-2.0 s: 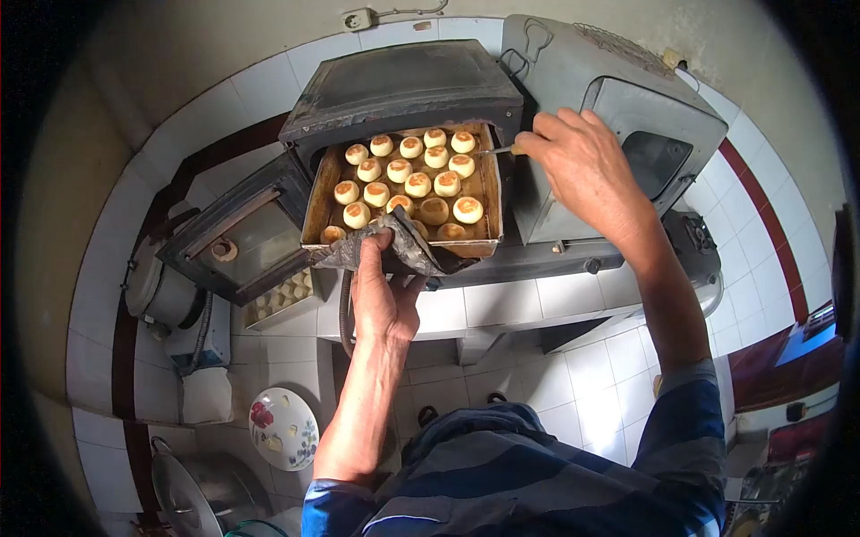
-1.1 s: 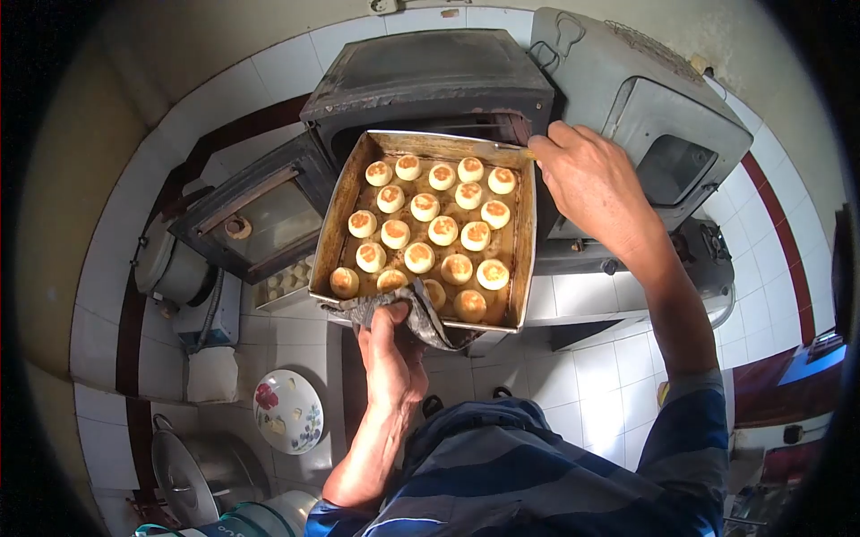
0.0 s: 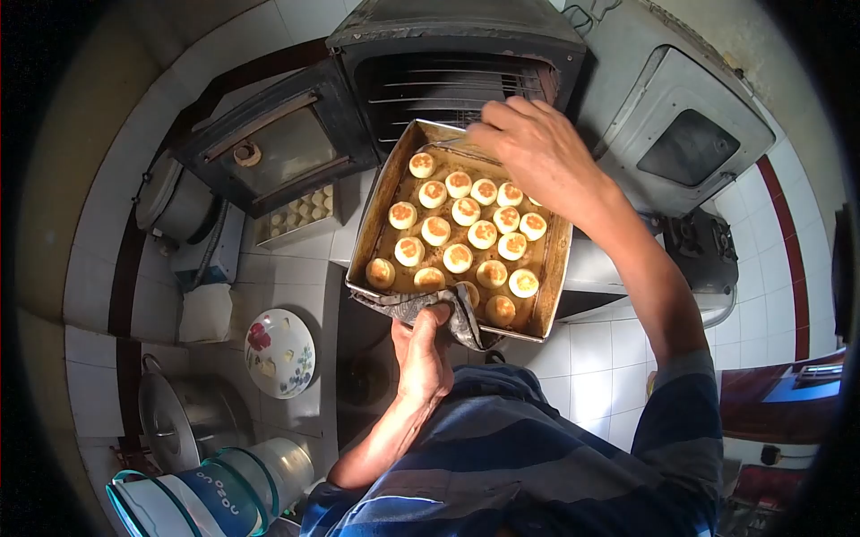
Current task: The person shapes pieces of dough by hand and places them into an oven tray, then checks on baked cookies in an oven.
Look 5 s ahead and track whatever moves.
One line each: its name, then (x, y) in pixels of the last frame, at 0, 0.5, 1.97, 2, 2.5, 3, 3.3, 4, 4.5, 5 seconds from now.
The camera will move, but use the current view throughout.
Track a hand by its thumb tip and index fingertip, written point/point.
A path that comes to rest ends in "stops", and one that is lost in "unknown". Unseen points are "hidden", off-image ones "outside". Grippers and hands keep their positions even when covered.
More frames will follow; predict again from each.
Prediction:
square metal baking tray of cookies: (464, 231) (453, 238) (442, 215) (442, 215) (446, 214) (448, 213) (450, 214) (453, 216) (448, 216) (443, 221)
dark grey oven cloth: (430, 309) (427, 311) (412, 291) stops
small wooden-handled spatula: (465, 138) (417, 188) (553, 245) (551, 251) (551, 189) (556, 196) (575, 157) (566, 157) (508, 205) (457, 246)
left hand: (443, 308)/(431, 278) (441, 310)/(433, 280) (414, 286)/(409, 264) (414, 286)/(407, 263) (401, 280)/(414, 272) (401, 279)/(415, 274) (408, 284)/(415, 274) (409, 283)/(416, 269) (420, 286)/(413, 263) (420, 290)/(415, 268)
right hand: (508, 147)/(487, 137) (466, 183)/(437, 177) (600, 248)/(581, 239) (599, 252)/(580, 243) (588, 191)/(572, 185) (593, 193)/(575, 188) (605, 166)/(591, 161) (601, 164)/(588, 159) (561, 204)/(540, 186) (514, 249)/(494, 234)

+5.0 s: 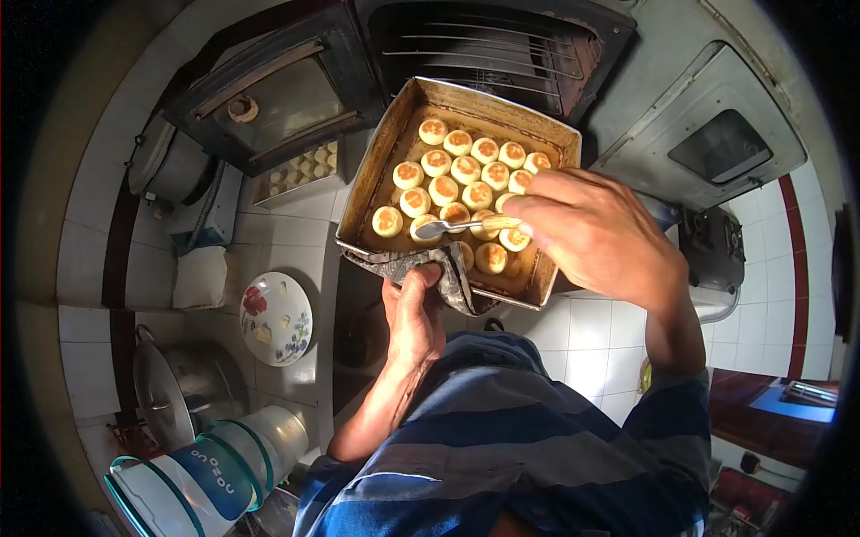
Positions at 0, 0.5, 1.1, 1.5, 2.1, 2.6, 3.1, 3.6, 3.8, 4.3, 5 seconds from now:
square metal baking tray of cookies: (461, 191) (473, 188) (479, 129) (485, 107) (491, 97) (494, 98) (491, 64) (493, 46) (495, 38) stops
dark grey oven cloth: (425, 271) (405, 259) (395, 149) (409, 114) (424, 136) (422, 133) (424, 146) (320, 217) (251, 225) (205, 185) (347, 278)
small wooden-handled spatula: (478, 224) (647, 240) (623, 246) (580, 228) (533, 217) (578, 209) (525, 144) (539, 88) (534, 73) (529, 101) (681, 201)
dark oven door with glass window: (275, 97) (275, 97) (275, 97) (275, 97) (275, 97) (275, 97) (275, 97) (275, 97) (275, 97) (275, 97) (340, 150)
left hand: (431, 267)/(426, 240) (398, 261)/(416, 224) (387, 135)/(417, 121) (401, 86)/(428, 82) (416, 99)/(437, 98) (412, 93)/(433, 96) (361, 98)/(409, 96) (273, 232)/(296, 201) (227, 242)/(240, 220) (193, 191)/(196, 185) (275, 254)/(291, 245)
right hand: (543, 233)/(522, 215) (686, 263)/(683, 233) (655, 270)/(654, 247) (612, 252)/(612, 229) (570, 239)/(574, 214) (606, 237)/(614, 217) (556, 181)/(562, 150) (563, 119)/(566, 94) (557, 100)/(557, 79) (546, 126)/(549, 103) (672, 221)/(671, 203)

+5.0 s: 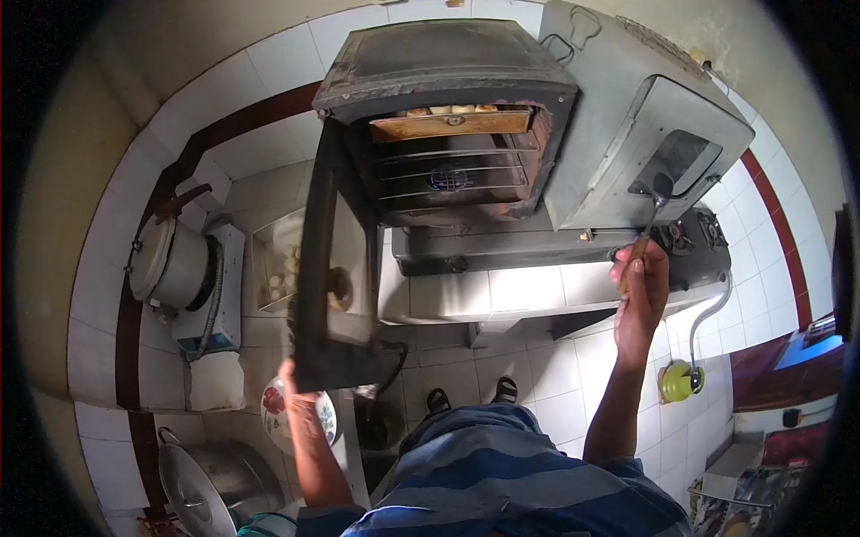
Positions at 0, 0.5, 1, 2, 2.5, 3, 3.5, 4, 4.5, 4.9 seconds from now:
dark grey oven cloth: (363, 371) (416, 338) (421, 348) (552, 323) (575, 288) stops
small wooden-handled spatula: (645, 235) (603, 241) (560, 186) (624, 303) (595, 308) (568, 276) stops
dark oven door with glass window: (336, 255) (463, 193) (451, 165) stops
left hand: (290, 356)/(303, 346) (380, 359)/(397, 339) (384, 369)/(399, 346) (517, 317)/(535, 312) (559, 302)/(561, 300) (487, 283)/(487, 291) (459, 265)/(461, 280) stops
right hand: (639, 259)/(636, 241) (584, 250)/(579, 240) (536, 183)/(539, 184) (624, 312)/(630, 308) (615, 316)/(612, 306) (584, 288)/(584, 271) (578, 337)/(578, 326) (563, 379)/(562, 372) stops

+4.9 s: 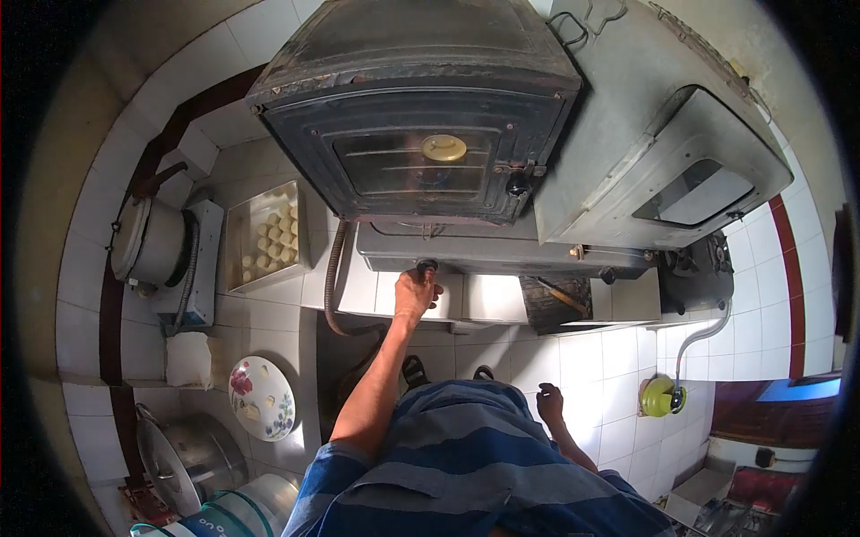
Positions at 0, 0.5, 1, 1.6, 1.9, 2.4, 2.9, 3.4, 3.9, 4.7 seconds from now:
left hand: (431, 266)/(436, 278) (435, 277)/(432, 290) (373, 379)/(372, 380) (278, 430)/(273, 430) (271, 436)/(265, 435) (255, 422)/(240, 421) (250, 411)/(244, 409) (255, 425)/(236, 420) (279, 416)/(260, 410) (279, 412)/(262, 405)
right hand: (539, 393)/(540, 385) (537, 395)/(538, 386) (499, 370)/(501, 368) (290, 397)/(289, 394) (258, 398)/(255, 394) (248, 404)/(247, 400) (245, 403)/(246, 398) (256, 395)/(251, 392) (281, 398)/(261, 402) (281, 398)/(264, 397)

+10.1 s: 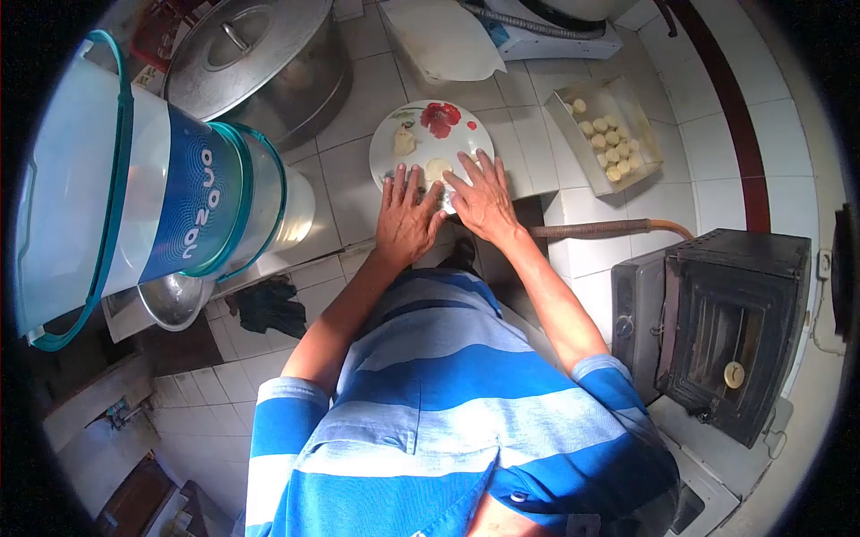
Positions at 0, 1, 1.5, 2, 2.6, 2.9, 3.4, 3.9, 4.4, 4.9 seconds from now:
white paper sheet: (442, 39) (442, 39) (442, 39) (440, 92) (384, 210) (367, 218) (369, 209) (363, 209) (367, 210) (377, 195)
pair of round yellow filling pieces: hidden hidden hidden hidden hidden hidden hidden (415, 23) (425, 16) (432, 125)
left hand: (442, 213)/(439, 183) (426, 186)/(416, 152) (398, 194)/(381, 165) (395, 140)/(385, 138) (395, 213)/(388, 202) (383, 217)/(372, 207) (382, 212)/(377, 202) (377, 208)/(367, 202) (379, 211)/(372, 202) (381, 196)/(377, 184)
right hand: (454, 194)/(449, 171) (463, 185)/(460, 159) (498, 92)/(515, 81) (436, 159)/(428, 155) (454, 16)/(440, 5) (446, 18)/(433, 13) (424, 28)/(415, 14) (404, 35)/(408, 20) (419, 23)/(425, 7) (433, 132)/(429, 111)

